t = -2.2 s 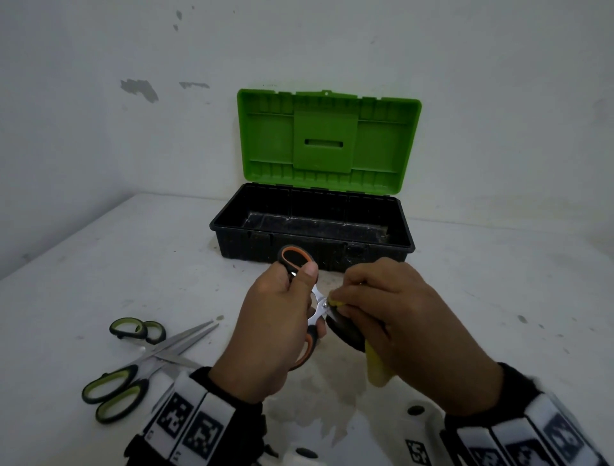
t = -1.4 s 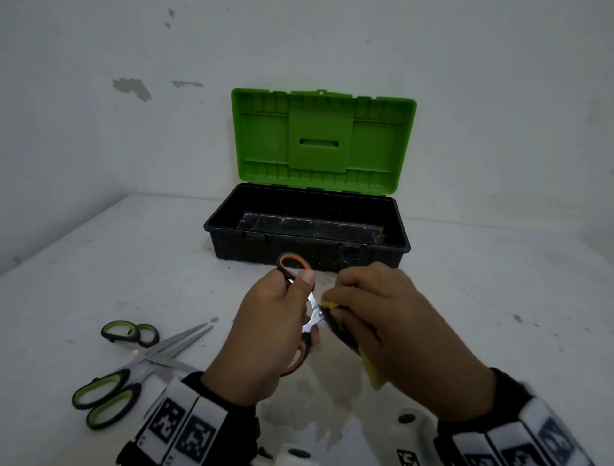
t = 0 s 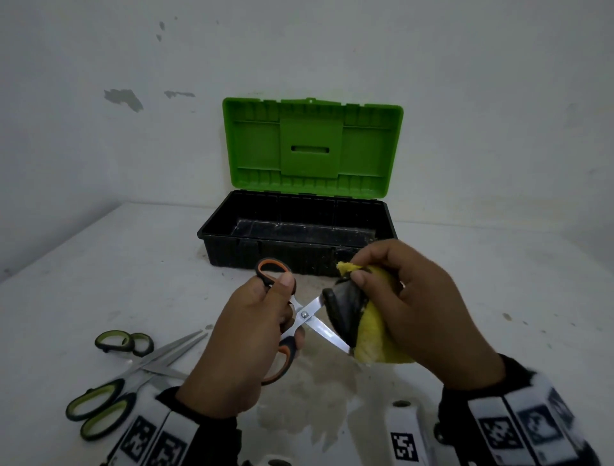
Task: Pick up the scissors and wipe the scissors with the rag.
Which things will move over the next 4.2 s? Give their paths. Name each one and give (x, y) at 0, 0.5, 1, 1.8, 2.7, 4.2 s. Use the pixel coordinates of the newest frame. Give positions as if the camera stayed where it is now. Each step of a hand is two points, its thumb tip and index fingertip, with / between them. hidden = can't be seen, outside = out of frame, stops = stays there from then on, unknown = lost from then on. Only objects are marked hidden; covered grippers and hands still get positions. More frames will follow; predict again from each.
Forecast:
yellow and grey rag: (363, 319) (354, 327) (352, 320) (382, 321) (360, 324) (351, 338)
left hand: (289, 272)/(289, 306) (293, 275)/(296, 313) (288, 273)/(290, 306) (276, 271)/(278, 305) (282, 272)/(280, 307) (295, 267)/(301, 296)
right hand: (357, 274)/(353, 268) (342, 302)/(339, 279) (355, 297)/(339, 280) (379, 283)/(365, 265) (358, 285)/(338, 285) (334, 294)/(323, 290)

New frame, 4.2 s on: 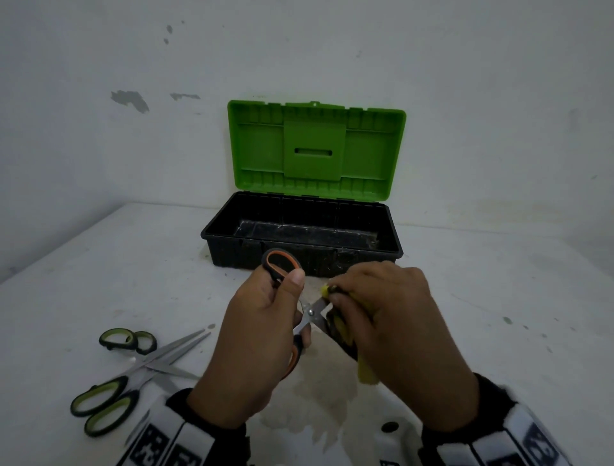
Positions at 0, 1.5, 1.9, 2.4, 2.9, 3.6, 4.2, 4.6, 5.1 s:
orange and black scissors: (311, 311) (306, 314) (300, 303) (339, 299) (319, 270) (302, 272) (310, 280) (323, 283) (321, 285)
yellow and grey rag: (353, 338) (372, 319) (405, 308) (372, 368) (371, 356) (337, 382) (406, 320) (366, 317) (362, 329)
left hand: (299, 268)/(305, 297) (291, 270)/(292, 303) (289, 267)/(296, 288) (339, 292)/(320, 300) (305, 271)/(284, 261) (260, 264)/(286, 274) (269, 268)/(300, 280) (281, 274)/(318, 285) (278, 274)/(315, 283)
right hand: (337, 295)/(326, 291) (361, 281)/(347, 273) (406, 259)/(395, 264) (341, 275)/(328, 305) (366, 276)/(365, 316) (335, 295)/(327, 335) (393, 273)/(393, 269) (347, 271)/(344, 263) (344, 286)/(339, 269)

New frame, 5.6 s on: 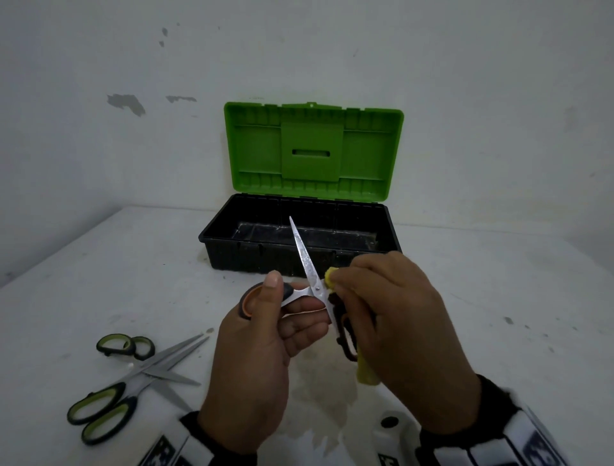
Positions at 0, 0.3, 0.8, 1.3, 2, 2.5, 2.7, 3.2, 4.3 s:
yellow and grey rag: (358, 331) (359, 331) (344, 338) (368, 316) (367, 320) (385, 322) (373, 331) (373, 320) (360, 341)
left hand: (277, 281)/(305, 287) (274, 278)/(303, 285) (273, 274)/(307, 285) (274, 285)/(302, 292) (268, 285)/(301, 293) (274, 271)/(299, 285) (277, 269)/(298, 284) (285, 270)/(310, 287) (279, 279)/(311, 292)
right hand: (348, 289)/(338, 278) (350, 287)/(341, 275) (338, 289)/(327, 278) (363, 274)/(357, 262) (367, 275)/(360, 260) (383, 279)/(373, 264) (363, 289)/(352, 271) (366, 287)/(358, 274) (341, 292)/(328, 285)

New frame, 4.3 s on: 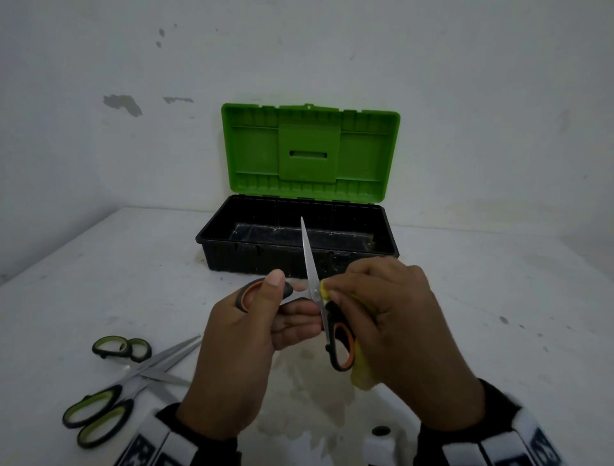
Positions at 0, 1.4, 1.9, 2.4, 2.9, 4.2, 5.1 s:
orange and black scissors: (315, 292) (306, 277) (300, 278) (295, 282) (311, 308) (312, 309) (312, 317)
yellow and grey rag: (358, 341) (370, 371) (336, 380) (419, 340) (350, 336) (353, 332) (361, 320)
left hand: (278, 280)/(310, 293) (274, 250)/(291, 270) (278, 263)/(299, 273) (285, 255)/(294, 282) (309, 272)/(316, 302) (305, 277)/(304, 310) (309, 285)/(309, 319)
right hand: (339, 293)/(326, 285) (342, 317)/(329, 321) (313, 320)/(300, 324) (402, 292)/(392, 298) (329, 294)/(321, 288) (347, 293)/(334, 285) (365, 283)/(351, 271)

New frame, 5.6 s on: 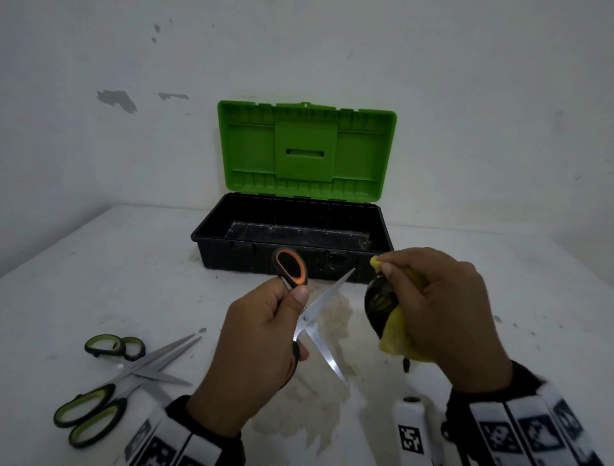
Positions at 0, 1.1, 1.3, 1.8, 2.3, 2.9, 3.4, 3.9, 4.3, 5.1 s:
orange and black scissors: (306, 319) (313, 321) (312, 319) (314, 310) (315, 313) (311, 314) (304, 318) (303, 321) (313, 345) (307, 332)
yellow and grey rag: (390, 311) (343, 357) (370, 323) (363, 331) (357, 330) (360, 328) (353, 343) (358, 319) (398, 297) (344, 318)
left hand: (303, 286)/(297, 321) (312, 288)/(306, 326) (309, 288)/(304, 327) (310, 282)/(306, 322) (309, 283)/(303, 320) (308, 283)/(305, 325) (299, 284)/(301, 323) (300, 289)/(306, 318) (315, 304)/(305, 343) (307, 305)/(313, 328)
right hand: (384, 264)/(373, 259) (334, 313)/(321, 308) (366, 281)/(354, 278) (357, 298)/(345, 283) (354, 295)/(344, 289) (362, 286)/(352, 277) (349, 296)/(340, 287) (361, 286)/(354, 273) (396, 253)/(391, 247) (370, 304)/(347, 286)

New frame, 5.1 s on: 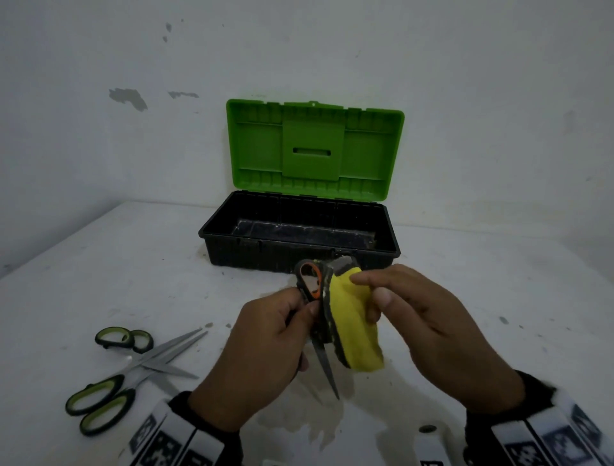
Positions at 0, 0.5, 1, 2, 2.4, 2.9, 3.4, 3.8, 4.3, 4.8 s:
orange and black scissors: (313, 327) (314, 330) (315, 326) (290, 306) (293, 298) (310, 293) (317, 298) (315, 297) (309, 299) (312, 306)
yellow and grey rag: (350, 313) (349, 347) (350, 346) (398, 317) (340, 321) (329, 354) (343, 348) (358, 338) (356, 333) (350, 354)
left hand: (313, 300)/(319, 323) (326, 297)/(325, 305) (320, 294)/(322, 299) (258, 269)/(269, 276) (265, 269)/(274, 277) (300, 288)/(302, 291) (310, 287)/(298, 287) (305, 272)/(319, 286) (300, 285)/(293, 312) (308, 290)/(300, 314)
right hand: (376, 300)/(353, 282) (339, 349)/(329, 316) (325, 346)/(338, 341) (407, 284)/(397, 308) (357, 296)/(323, 302) (315, 331)/(325, 311) (324, 318)/(338, 306) (334, 311)/(342, 299) (336, 302)/(330, 289) (316, 321)/(324, 334)

